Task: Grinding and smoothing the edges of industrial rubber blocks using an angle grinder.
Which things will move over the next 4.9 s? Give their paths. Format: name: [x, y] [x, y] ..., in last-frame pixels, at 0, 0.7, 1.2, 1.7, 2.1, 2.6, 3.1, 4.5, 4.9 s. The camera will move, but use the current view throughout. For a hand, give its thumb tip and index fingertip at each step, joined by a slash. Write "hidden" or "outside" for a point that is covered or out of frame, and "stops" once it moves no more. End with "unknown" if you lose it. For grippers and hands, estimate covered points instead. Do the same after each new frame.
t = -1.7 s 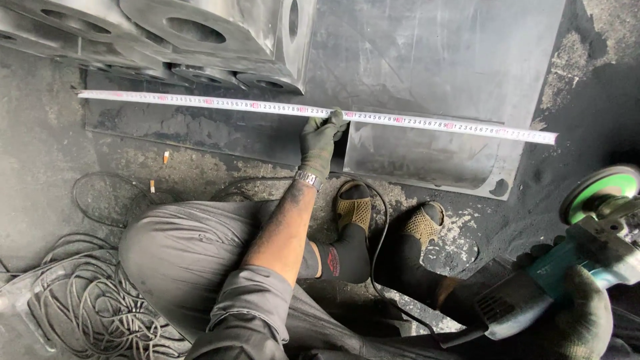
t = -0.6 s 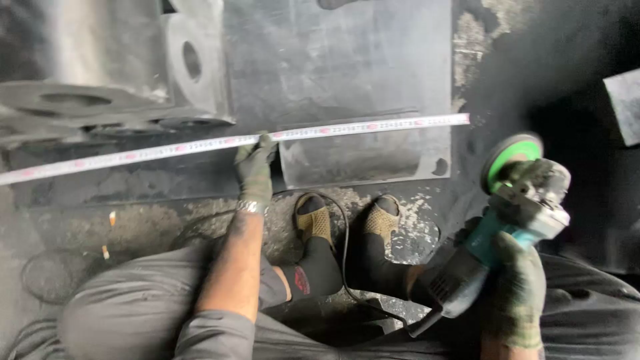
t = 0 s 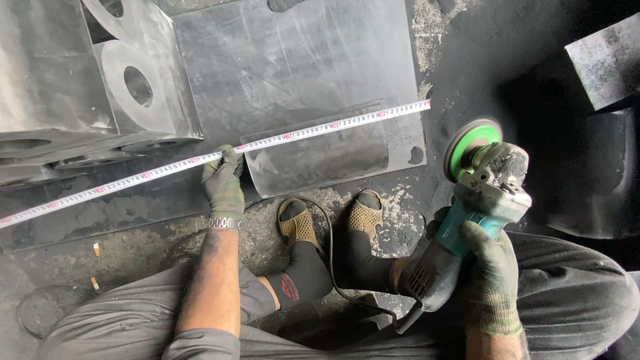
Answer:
white measuring tape strip: [220, 155] [221, 156] [224, 151] [215, 151] [218, 152] [227, 157] [126, 242] [110, 271] [110, 271]
teal angle grinder with green disc: [470, 220] [468, 221] [495, 213] [486, 218] [476, 223] [478, 216] [494, 226] [521, 228] [519, 237]
D-shaped rubber block with hole: [316, 150] [316, 150] [316, 150] [316, 150] [316, 150] [316, 150] [316, 150] [300, 168] [258, 152]
left hand: [231, 151]/[229, 148] [231, 152]/[229, 148] [245, 146]/[242, 141] [242, 145]/[240, 140] [239, 147]/[236, 143] [237, 152]/[234, 149] [148, 224]/[129, 232] [323, 210]/[322, 179] [315, 141]/[287, 127]
right hand: [470, 228]/[457, 207] [470, 229]/[459, 211] [521, 225]/[513, 217] unknown

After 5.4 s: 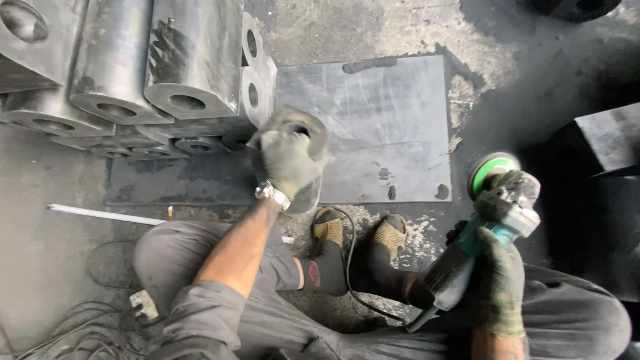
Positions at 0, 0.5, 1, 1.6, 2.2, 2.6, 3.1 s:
teal angle grinder with green disc: [486, 232] [478, 236] [481, 243] [470, 243] [423, 264] [360, 267] [355, 270]
D-shaped rubber block with hole: [288, 152] [318, 153] [313, 159] [344, 156] [340, 151] stops
left hand: [328, 156]/[304, 155] [338, 193]/[327, 141] [344, 192]/[324, 168] [371, 186]/[358, 163] [364, 272]/[362, 281] [349, 326]/[354, 307] [355, 320]/[359, 297]
right hand: [486, 233]/[474, 224] [478, 237]/[464, 228] [482, 243]/[472, 232] [482, 245]/[461, 229] [437, 273]/[415, 255] [356, 282]/[361, 260] [349, 285]/[353, 266]

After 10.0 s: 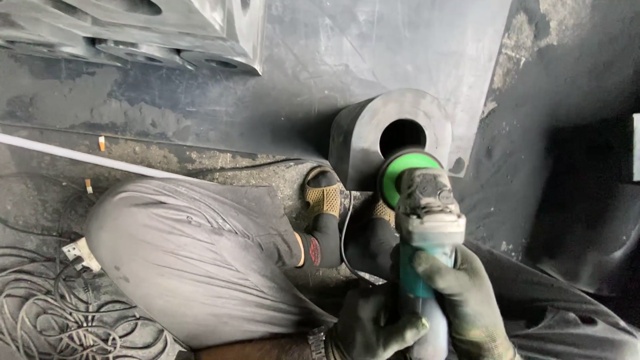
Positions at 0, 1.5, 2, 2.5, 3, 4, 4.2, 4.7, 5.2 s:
teal angle grinder with green disc: [428, 255] [451, 269] [441, 269] [441, 254] [493, 310] [446, 295] [446, 307] [418, 284] [453, 257]
D-shaped rubber block with hole: [395, 140] [395, 140] [395, 140] [395, 140] [395, 140] [379, 156] [376, 157] [381, 157] [383, 162]
right hand: [427, 266]/[418, 252] [437, 281]/[429, 260] [432, 290]/[424, 268] [424, 270]/[420, 253] [478, 316]/[474, 299] [434, 307]/[433, 286] [426, 320]/[428, 302] [400, 292]/[404, 276] [438, 279]/[437, 252]

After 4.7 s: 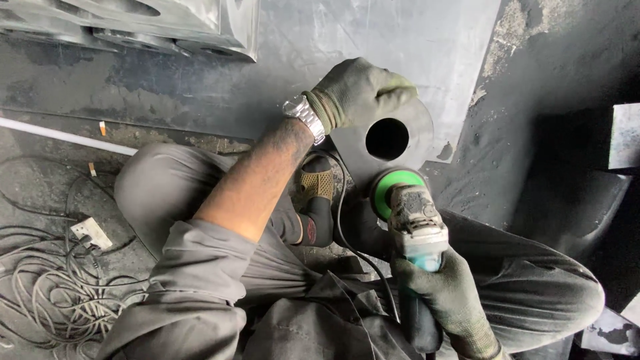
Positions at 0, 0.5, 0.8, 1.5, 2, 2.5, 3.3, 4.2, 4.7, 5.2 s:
teal angle grinder with green disc: [418, 258] [451, 233] [428, 250] [432, 250] [422, 257] [402, 266] [431, 265] [476, 260] [432, 266] [451, 253]
left hand: [408, 103]/[408, 92] [412, 95]/[402, 97] [413, 95]/[404, 95] [412, 92]/[404, 93] [410, 92]/[405, 89] [410, 93]/[405, 90] [406, 91]/[401, 89] [409, 92]/[401, 91] [399, 93]/[395, 90] [399, 95]/[396, 90]
right hand: [401, 265]/[405, 251] [437, 253]/[437, 229] [417, 262]/[420, 232] [422, 267]/[424, 233] [413, 269]/[415, 240] [400, 283]/[399, 244] [415, 274]/[420, 247] [456, 265]/[456, 251] [407, 270]/[416, 245] [431, 260]/[438, 236]

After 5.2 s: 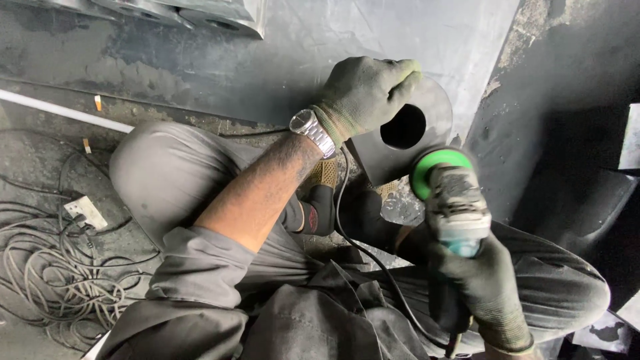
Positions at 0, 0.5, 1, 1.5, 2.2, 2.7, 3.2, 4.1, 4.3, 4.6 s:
teal angle grinder with green disc: [458, 245] [434, 254] [461, 247] [453, 240] [442, 236] [416, 263] [449, 246] [445, 237] [431, 254] [438, 245]
D-shaped rubber block with hole: [400, 130] [400, 128] [396, 129] [396, 132] [392, 135] [386, 136] stops
right hand: [437, 251]/[445, 227] [418, 261]/[429, 225] [441, 255]/[449, 235] [428, 252]/[433, 228] [430, 250]/[435, 218] [399, 275]/[402, 237] [429, 258]/[431, 231] [427, 249]/[430, 224] [414, 270]/[413, 237] [427, 260]/[426, 224]

